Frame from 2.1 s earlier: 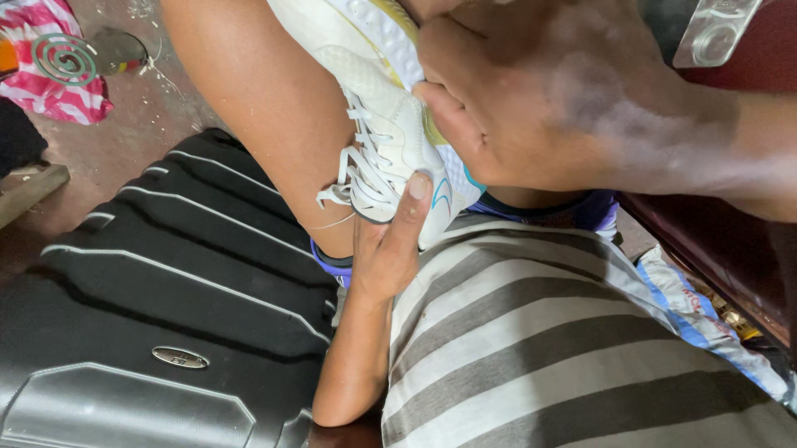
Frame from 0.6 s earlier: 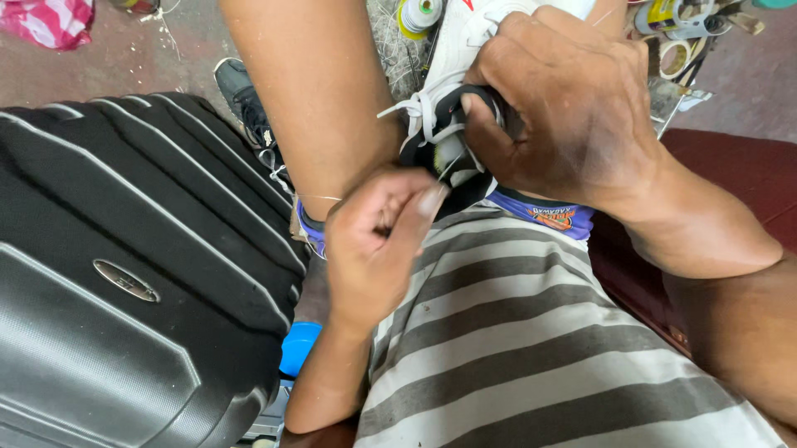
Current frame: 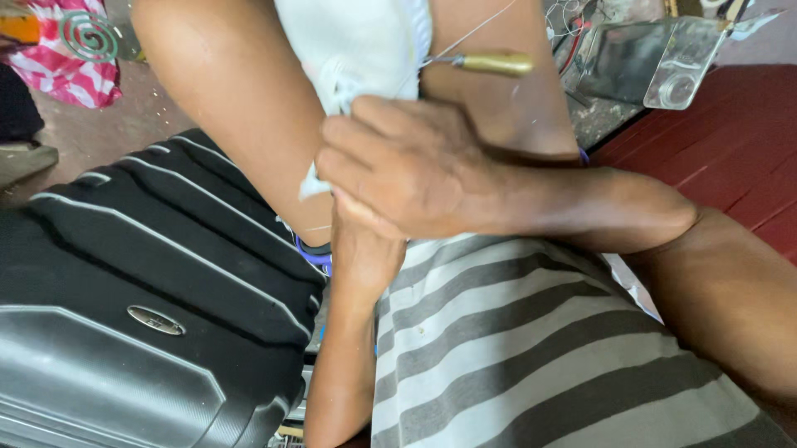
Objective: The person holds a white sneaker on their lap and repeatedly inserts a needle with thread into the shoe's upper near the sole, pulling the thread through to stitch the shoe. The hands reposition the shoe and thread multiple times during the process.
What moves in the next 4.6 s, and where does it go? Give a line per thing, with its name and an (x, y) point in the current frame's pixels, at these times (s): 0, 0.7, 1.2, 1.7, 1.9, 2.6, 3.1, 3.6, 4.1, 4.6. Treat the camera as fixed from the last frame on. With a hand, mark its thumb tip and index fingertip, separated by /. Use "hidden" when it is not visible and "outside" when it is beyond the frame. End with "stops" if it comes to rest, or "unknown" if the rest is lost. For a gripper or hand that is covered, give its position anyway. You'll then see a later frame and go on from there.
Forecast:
white sneaker: (367, 81) (385, 87) (397, 92) (390, 104) (388, 101) (397, 107) (394, 108) (399, 93) (391, 117) (432, 27)
brass-handled stitching awl: (486, 62) (486, 62) (486, 62) (526, 82) (522, 62) (537, 25) (530, 30) (518, 38) (508, 45) hidden
white stitching thread: (473, 30) (482, 27) (492, 28) (480, 52) (484, 36) (457, 49) (454, 46) (463, 53) (470, 59) (481, 42)
left hand: (407, 190)/(398, 172) (377, 142)/(356, 139) (401, 152)/(398, 130) (389, 179)/(384, 150) (385, 174)/(379, 143) (383, 170)/(379, 134) (382, 170)/(380, 135) (394, 206)/(374, 165) (379, 215)/(361, 180) (368, 135)/(339, 121)
right hand: (341, 194)/(341, 170) (362, 217)/(343, 186) (350, 218)/(348, 181) (465, 84)/(476, 69) (469, 72)/(476, 62) (482, 50)/(479, 45) (475, 51)/(479, 44) (452, 66)/(485, 48) (500, 86)/(552, 35) (506, 71)/(522, 52)

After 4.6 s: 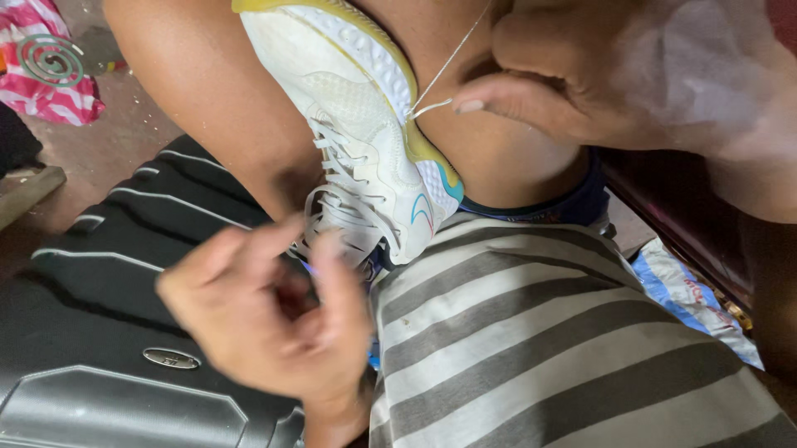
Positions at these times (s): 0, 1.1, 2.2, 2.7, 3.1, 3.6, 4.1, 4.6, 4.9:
white sneaker: (359, 134) (359, 134) (359, 134) (359, 134) (359, 134) (359, 134) (359, 134) (374, 184) (368, 188)
brass-handled stitching awl: hidden (470, 98) (493, 98) (537, 142) (552, 120) (571, 91) (590, 61) (486, 77) (482, 87)
white stitching thread: (442, 75) (463, 60) (431, 103) (436, 128) (449, 96) (442, 90) (493, 84) (447, 69) (449, 58)
left hand: (327, 222)/(290, 220) (458, 134)/(430, 112) (361, 144)/(334, 133) (479, 154)/(396, 55) (484, 174)/(355, 75) (470, 176)/(336, 81) (252, 290)/(197, 276) (342, 262)/(348, 295) (360, 308)/(367, 330)
right hand: (478, 107)/(496, 71) (482, 125)/(527, 75) (454, 113)/(480, 92) (465, 169)/(481, 146) (457, 118)/(459, 90) (512, 90)/(509, 47) (592, 75)/(587, 38) (417, 150)/(485, 115) (415, 147)/(484, 113)

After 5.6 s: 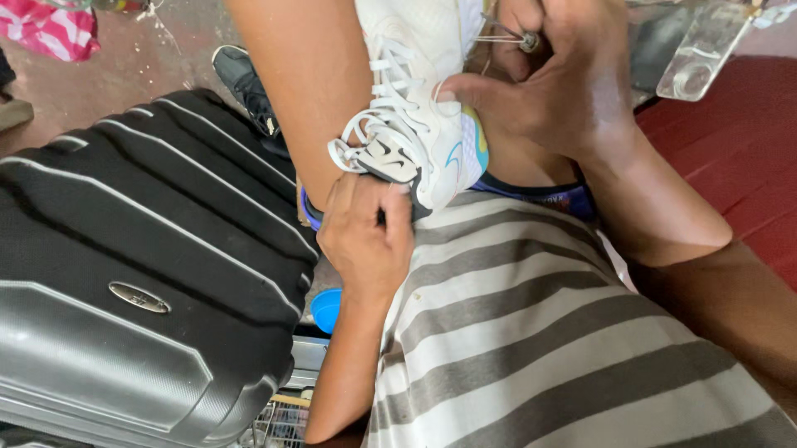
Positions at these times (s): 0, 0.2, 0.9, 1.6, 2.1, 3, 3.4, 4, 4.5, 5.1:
white sneaker: (421, 93) (418, 92) (417, 96) (418, 91) (406, 91) (417, 86) (402, 90) (423, 86) (419, 84) (431, 71)
brass-handled stitching awl: (528, 42) (525, 31) (512, 55) (505, 47) (544, 84) (580, 64) (466, 86) (507, 9) (535, 45) (564, 81)
white stitching thread: (488, 37) (489, 34) (472, 53) (473, 54) (486, 48) (505, 52) outside (456, 84) (516, 22) outside
left hand: (395, 189)/(387, 200) (345, 216)/(341, 252) (405, 190)/(396, 181) (404, 183)/(391, 189) (380, 193)/(393, 190) (396, 197)/(385, 179) (387, 191)/(391, 183) (396, 193)/(394, 203) (271, 197)/(250, 187) (439, 73)/(403, 32)
right hand: (449, 92)/(531, 65) (454, 89)/(519, 68) (447, 94)/(509, 57) (443, 96)/(515, 55) (494, 127)/outside (532, 58)/(548, 64) (410, 64)/(438, 64) outside/(470, 24) outside (511, 65)/(500, 29)

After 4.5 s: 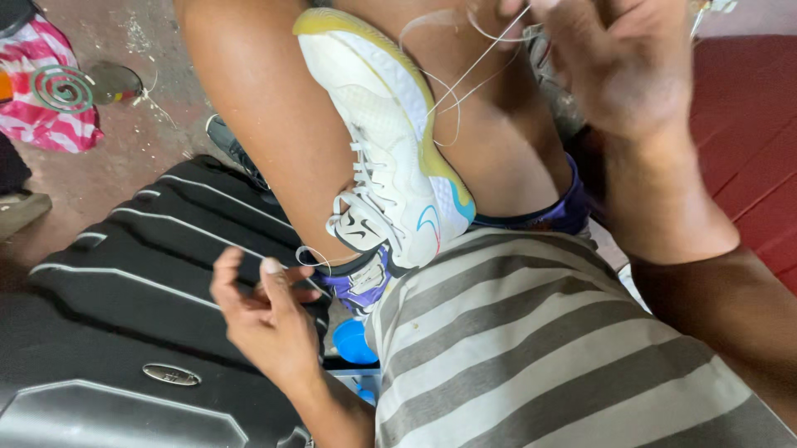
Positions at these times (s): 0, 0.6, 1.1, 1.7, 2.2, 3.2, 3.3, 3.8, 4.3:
white sneaker: (386, 143) (395, 129) (389, 126) (391, 145) (382, 152) (378, 143) (381, 141) stops
brass-handled stitching awl: (486, 105) (522, 128) (491, 113) (412, 202) (352, 269) (571, 111) (513, 126) (489, 115) (450, 104)
white stitching thread: (467, 75) (466, 46) (466, 46) (459, 71) (457, 71) (459, 63) stops
left hand: (269, 263)/(248, 255) (402, 133)/(360, 108) (389, 148)/(350, 122) (407, 265)/(405, 263) (432, 263)/(416, 216) (401, 217)/(370, 159) (402, 215)/(371, 155) (403, 214)/(375, 152) (418, 214)/(396, 157)
right hand: outside/(531, 34) (469, 118)/(450, 92) (471, 121)/(459, 101) (370, 277)/(363, 222) (371, 276)/(379, 254) (546, 101)/(526, 83) (487, 116)/(475, 95) (463, 111)/(449, 93) (467, 121)/(463, 94)

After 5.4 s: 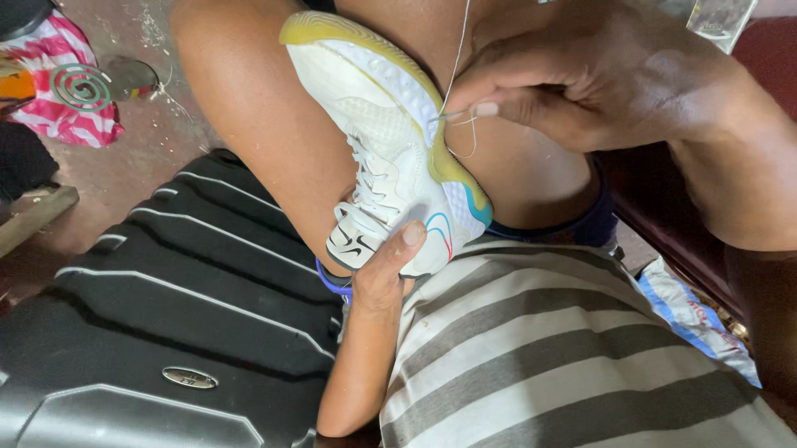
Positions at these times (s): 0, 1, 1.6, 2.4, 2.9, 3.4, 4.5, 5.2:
white sneaker: (389, 152) (389, 145) (395, 172) (435, 156) (413, 157) (388, 129) (382, 139) (379, 141)
brass-handled stitching awl: (479, 115) hidden hidden (568, 93) (527, 130) (515, 116) (495, 122) (503, 98)
white stitching thread: (458, 68) (458, 68) (458, 68) (395, 258) (411, 256) (465, 68) (457, 60) (462, 101)
left hand: (419, 228)/(387, 168) (447, 224)/(442, 191) (362, 290)/(309, 267) (387, 282)/(372, 276) (386, 263)/(404, 265) (429, 255)/(446, 262) (398, 199)/(387, 167) (388, 190)/(376, 160)
right hand: (487, 105)/(457, 103) (449, 120)/(473, 96) (457, 135)/(456, 122) (515, 88)/(518, 84) (488, 130)/(485, 125) (408, 273)/(394, 255) (471, 147)/(468, 109) (495, 103)/(498, 100)

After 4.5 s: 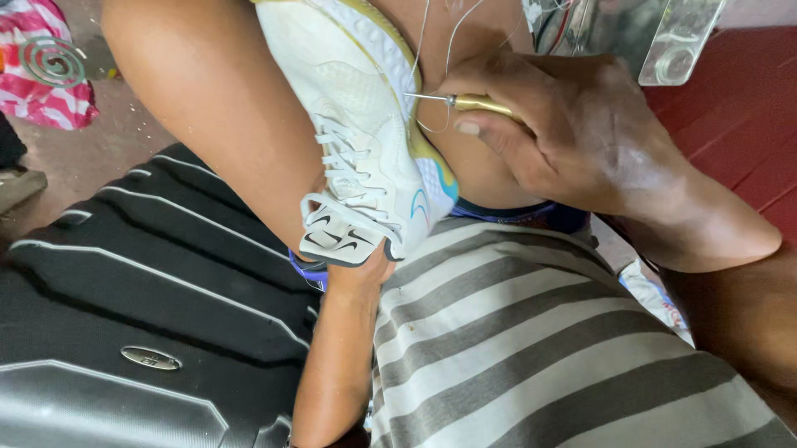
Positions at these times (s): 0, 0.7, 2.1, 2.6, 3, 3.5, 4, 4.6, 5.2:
white sneaker: (370, 131) (367, 133) (370, 141) (362, 150) (364, 151) (386, 91) stops
brass-handled stitching awl: (479, 105) (488, 80) hidden (474, 88) (507, 63) (503, 87) (496, 97) (474, 104) (468, 142)
white stitching thread: (446, 56) (452, 87) (447, 43) (443, 94) (444, 104) (461, 80) (468, 77) (465, 80) (470, 88)
left hand: (383, 187)/(374, 156) (374, 180)/(364, 150) (383, 217)/(374, 182) (374, 225)/(365, 188) (353, 279)/(360, 255) (456, 138)/(442, 112) (459, 117)/(448, 98) (458, 110)/(452, 101) (444, 109)/(440, 113)
right hand: (456, 127)/(454, 89) (480, 82)/(483, 80) (459, 103)/(470, 82) (477, 119)/(526, 50) (495, 107)/(529, 59) (480, 125)/(514, 75) (495, 125)/(531, 70) (519, 97)/(499, 66) (501, 149)/(511, 126)

